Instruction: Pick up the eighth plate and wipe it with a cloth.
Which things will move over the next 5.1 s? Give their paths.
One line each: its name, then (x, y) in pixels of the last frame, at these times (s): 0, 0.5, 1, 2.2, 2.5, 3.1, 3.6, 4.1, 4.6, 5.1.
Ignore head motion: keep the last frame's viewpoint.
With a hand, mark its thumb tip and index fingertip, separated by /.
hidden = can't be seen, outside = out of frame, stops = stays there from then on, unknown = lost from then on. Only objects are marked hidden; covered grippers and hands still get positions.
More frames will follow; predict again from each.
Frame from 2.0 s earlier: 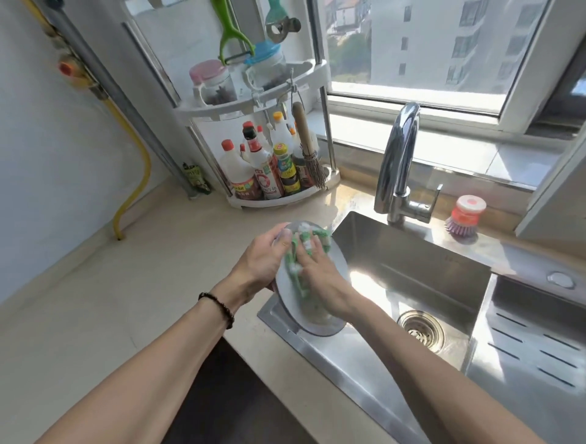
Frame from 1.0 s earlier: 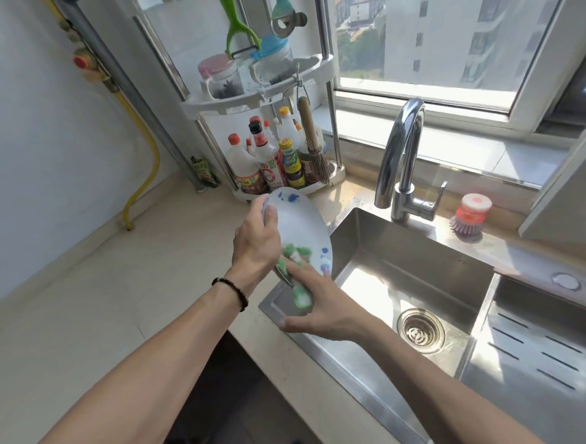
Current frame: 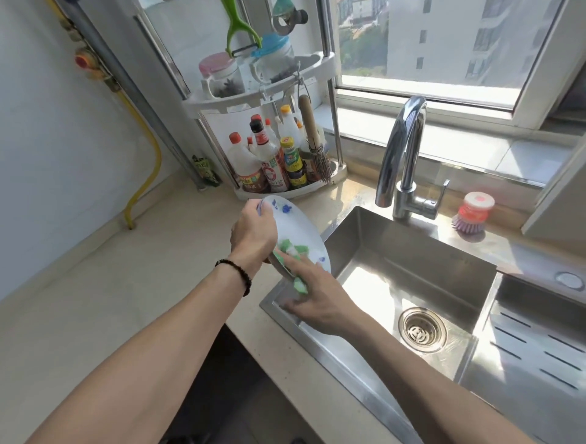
white plate with blue flowers: (296, 238) (298, 233) (302, 235) (292, 228) (290, 231) (286, 241) (288, 227) (286, 227) (289, 246) (309, 272)
green and white cloth: (293, 262) (297, 257) (300, 264) (308, 248) (305, 252) (314, 260) (304, 250) (300, 247) (313, 220) (304, 229)
left hand: (263, 202)/(269, 207) (278, 208)/(275, 184) (269, 205)/(279, 188) (253, 203)/(260, 189) (248, 206)/(259, 193) (250, 203)/(264, 203) (243, 213)/(244, 198) (242, 209)/(245, 194) (243, 216)/(262, 215) (262, 226)/(283, 226)
right hand: (283, 298)/(273, 251) (289, 297)/(281, 245) (297, 314)/(290, 251) (298, 298)/(297, 234) (296, 307)/(292, 241) (323, 286)/(308, 258) (284, 289)/(290, 248) (297, 259)/(285, 249) (306, 250)/(300, 224) (305, 253)/(294, 236)

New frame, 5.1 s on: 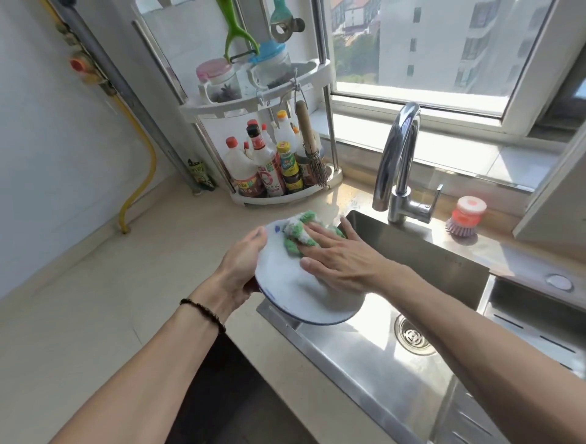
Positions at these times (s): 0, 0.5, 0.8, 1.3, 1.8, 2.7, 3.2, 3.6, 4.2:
white plate with blue flowers: (308, 275) (301, 261) (305, 269) (294, 291) (286, 278) (290, 267) (291, 273) (284, 272) (282, 270)
green and white cloth: (302, 233) (321, 270) (327, 249) (303, 234) (303, 243) (331, 246) (315, 241) (297, 238) (321, 250)
left hand: (261, 229)/(281, 229) (287, 245)/(280, 254) (286, 296)/(294, 283) (303, 282)/(300, 253) (297, 277)/(289, 249) (292, 278)/(287, 238) (300, 271)/(291, 241) (301, 269)/(286, 242) (288, 277)/(279, 239)
right hand: (304, 256)/(292, 239) (337, 280)/(333, 282) (336, 272)/(324, 256) (301, 233)/(288, 215) (299, 212)/(283, 211) (321, 208)/(311, 232) (308, 200)/(298, 225) (300, 198)/(278, 202) (301, 198)/(304, 227)

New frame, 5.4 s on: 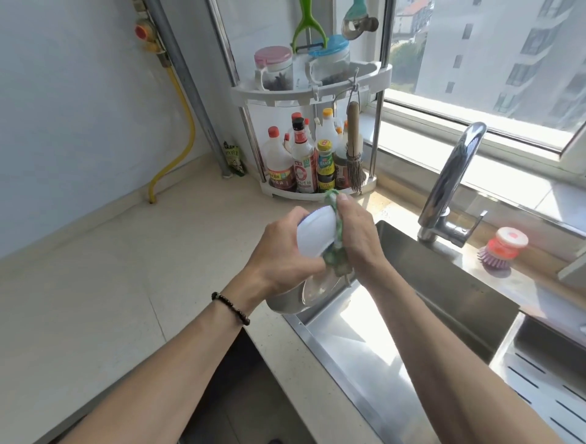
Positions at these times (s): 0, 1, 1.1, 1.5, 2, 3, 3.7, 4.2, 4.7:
white plate with blue flowers: (309, 259) (301, 271) (293, 274) (306, 256) (293, 285) (310, 260) (303, 287) (293, 276) (254, 290)
green and white cloth: (336, 233) (326, 243) (302, 227) (342, 240) (304, 218) (345, 262) (325, 236) (319, 237) (268, 272)
left hand: (329, 260)/(319, 225) (319, 267)/(305, 235) (319, 269)/(306, 236) (318, 261)/(307, 225) (318, 276)/(318, 238) (317, 269)/(305, 236) (322, 270)/(311, 235) (300, 269)/(283, 239) (253, 276)/(243, 253)
right hand: (337, 192)/(323, 215) (328, 204)/(312, 219) (310, 209)/(296, 218) (347, 201)/(323, 217) (306, 217)/(296, 224) (348, 215)/(329, 232) (310, 209)/(291, 213) (327, 210)/(314, 206) (273, 260)/(272, 223)

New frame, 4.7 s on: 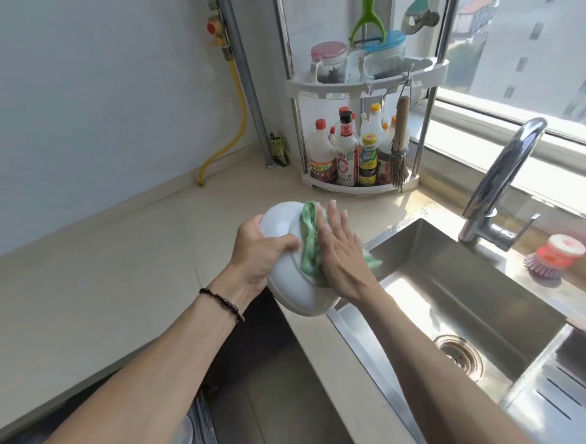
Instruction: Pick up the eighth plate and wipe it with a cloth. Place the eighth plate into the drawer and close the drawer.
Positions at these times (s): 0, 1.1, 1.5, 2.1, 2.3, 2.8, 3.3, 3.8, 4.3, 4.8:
white plate with blue flowers: (298, 259) (54, 439) outside outside outside outside outside outside outside outside
green and white cloth: (313, 243) (111, 387) outside outside outside outside outside outside outside outside
left hand: (297, 247)/(290, 225) (18, 443)/(9, 410) outside outside outside outside outside outside outside outside
right hand: (321, 228)/(319, 201) (104, 380)/(121, 343) outside outside outside outside outside outside outside outside

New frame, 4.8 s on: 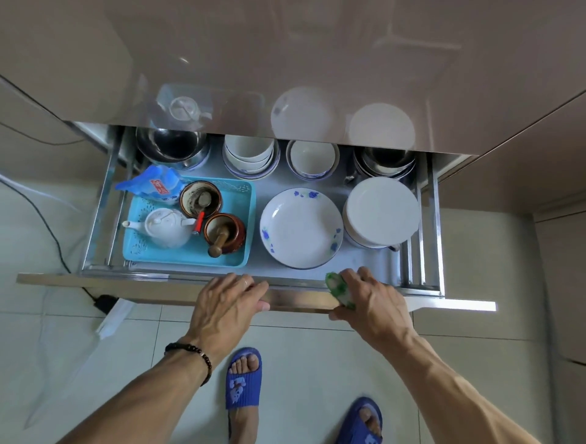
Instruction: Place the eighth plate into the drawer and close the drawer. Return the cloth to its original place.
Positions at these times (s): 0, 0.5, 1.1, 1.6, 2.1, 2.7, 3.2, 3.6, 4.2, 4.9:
green and white cloth: (339, 288) (354, 200) (583, 153) hidden hidden hidden hidden hidden hidden hidden
pull-out dish drawer: (266, 229) (269, 181) (257, 167) (257, 167) hidden hidden hidden hidden hidden hidden
left hand: (261, 316)/(258, 293) (274, 228)/(265, 212) (553, 184)/(521, 188) unknown
right hand: (325, 308)/(341, 278) (332, 217)/(356, 201) (563, 117)/(517, 123) unknown

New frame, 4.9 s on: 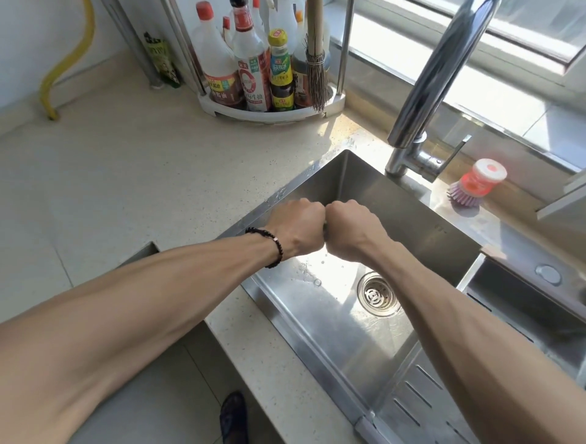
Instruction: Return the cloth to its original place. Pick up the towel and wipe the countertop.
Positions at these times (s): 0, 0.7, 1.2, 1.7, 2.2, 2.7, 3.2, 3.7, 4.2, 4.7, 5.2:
green and white cloth: (319, 221) (318, 211) (284, 176) (216, 122) (204, 68) (212, 12) outside outside hidden hidden hidden
left hand: (311, 224)/(310, 233) (318, 223)/(313, 211) (264, 191)/(271, 188) (209, 115)/(207, 119) (206, 40)/(200, 23) outside/(221, 9) outside outside unknown
right hand: (335, 229)/(337, 233) (326, 237)/(319, 202) (292, 187)/(314, 179) (225, 123)/(252, 130) (239, 76)/(238, 75) (254, 13)/outside outside outside unknown

